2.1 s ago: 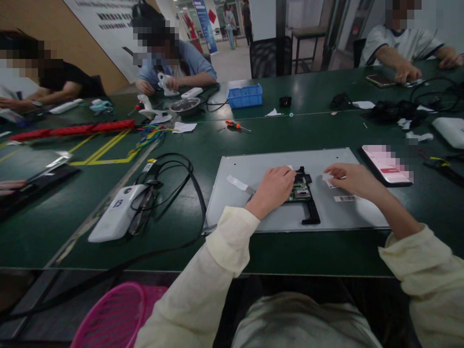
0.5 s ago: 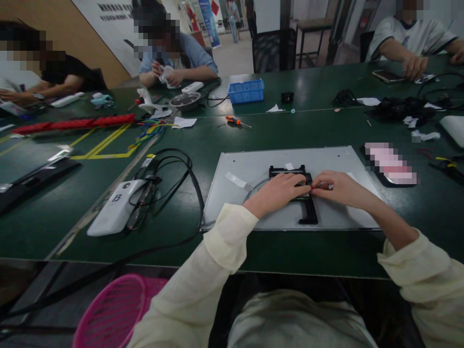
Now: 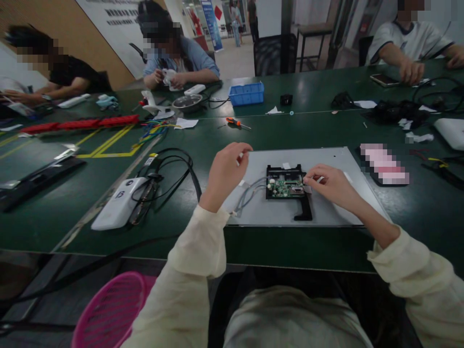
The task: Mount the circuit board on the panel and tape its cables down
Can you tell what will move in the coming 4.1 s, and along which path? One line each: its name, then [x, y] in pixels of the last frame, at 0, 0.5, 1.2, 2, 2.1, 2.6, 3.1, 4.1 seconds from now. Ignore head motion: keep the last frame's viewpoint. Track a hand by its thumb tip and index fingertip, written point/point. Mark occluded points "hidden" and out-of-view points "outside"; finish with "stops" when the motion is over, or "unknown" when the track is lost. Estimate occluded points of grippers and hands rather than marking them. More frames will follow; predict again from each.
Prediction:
long white tape strip: [241, 183] [239, 182] [242, 182] [251, 200] stops
left hand: [247, 158]/[253, 154] [228, 174]/[230, 172] [233, 171]/[233, 171] [249, 203]/[255, 193] [251, 203]/[254, 194] [250, 202]/[248, 190] [252, 201]/[247, 187] [251, 206]/[249, 188]
right hand: [306, 180]/[306, 184] [302, 185]/[300, 188] [304, 186]/[300, 190] [256, 227]/[252, 207] [257, 228]/[253, 208] [256, 238]/[253, 209] [258, 235]/[254, 210] [263, 231]/[253, 217]

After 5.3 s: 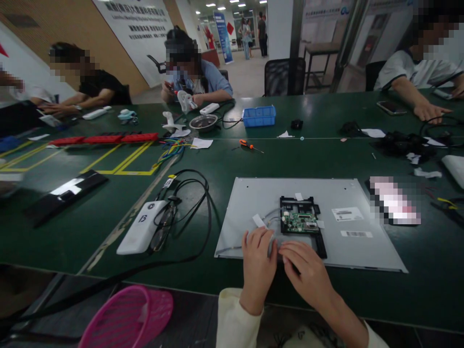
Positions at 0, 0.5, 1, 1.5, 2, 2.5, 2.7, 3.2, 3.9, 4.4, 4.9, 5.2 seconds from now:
long white tape strip: [259, 221] [260, 221] [256, 205] stops
short white tape piece: [320, 224] [320, 224] [320, 224] [321, 221] [335, 217] [336, 217] [336, 218] [336, 217] [337, 219] stops
short white tape piece: [299, 196] [299, 196] [299, 196] [299, 196] [301, 192] [299, 188] [295, 184] [297, 188] stops
left hand: [273, 242]/[276, 233] [268, 240]/[275, 234] [259, 223]/[266, 224] [259, 218]/[265, 212] [299, 194]/[301, 189] [296, 188]/[299, 187] [295, 188]/[294, 182] [261, 211]/[263, 198] [256, 216]/[260, 199] [284, 229]/[278, 208] [307, 246]/[308, 224] [308, 246]/[308, 224]
right hand: [288, 259]/[277, 254] [319, 249]/[310, 240] [341, 248]/[337, 235] [330, 228]/[324, 223] [346, 226]/[336, 213] [345, 226]/[335, 217] [346, 226]/[336, 216] [344, 227]/[335, 217] [346, 228]/[337, 218] [348, 228]/[340, 217] [337, 235]/[328, 219] [339, 232]/[331, 220]

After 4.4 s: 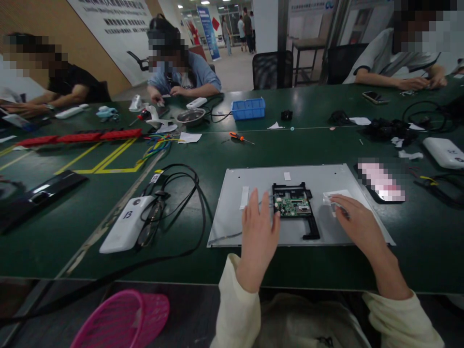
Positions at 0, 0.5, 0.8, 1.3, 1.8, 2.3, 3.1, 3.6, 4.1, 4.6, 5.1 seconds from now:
short white tape piece: [328, 201] [328, 202] [327, 202] [327, 203] [325, 206] [318, 208] [314, 207] [314, 207] [316, 211] stops
left hand: [275, 214]/[268, 194] [298, 230]/[298, 208] [299, 230]/[299, 208] [301, 231]/[299, 209] [300, 231]/[299, 209] [300, 231]/[299, 209] [318, 227]/[316, 210] [317, 228]/[318, 211] [319, 229]/[319, 211] [316, 232]/[311, 211] [317, 233]/[310, 211]
right hand: [338, 209]/[330, 200] [327, 217]/[319, 204] [329, 215]/[322, 204] [331, 203]/[326, 196] [328, 206]/[326, 207] [322, 205]/[315, 206] [319, 209]/[314, 210] [321, 211]/[314, 211] [322, 201]/[315, 200] [291, 182]/[288, 178] unknown

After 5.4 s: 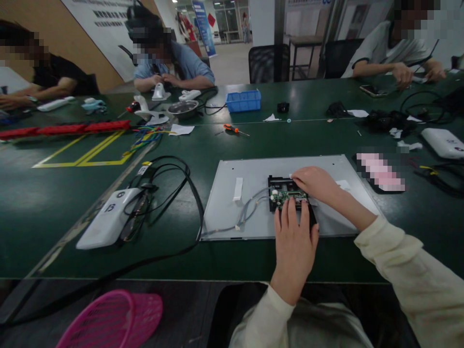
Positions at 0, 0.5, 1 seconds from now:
left hand: [313, 225]/[307, 202] [305, 226]/[302, 204] [235, 187]/[241, 173]
right hand: [295, 179]/[293, 182] [305, 181]/[298, 179] [308, 188]/[300, 186]

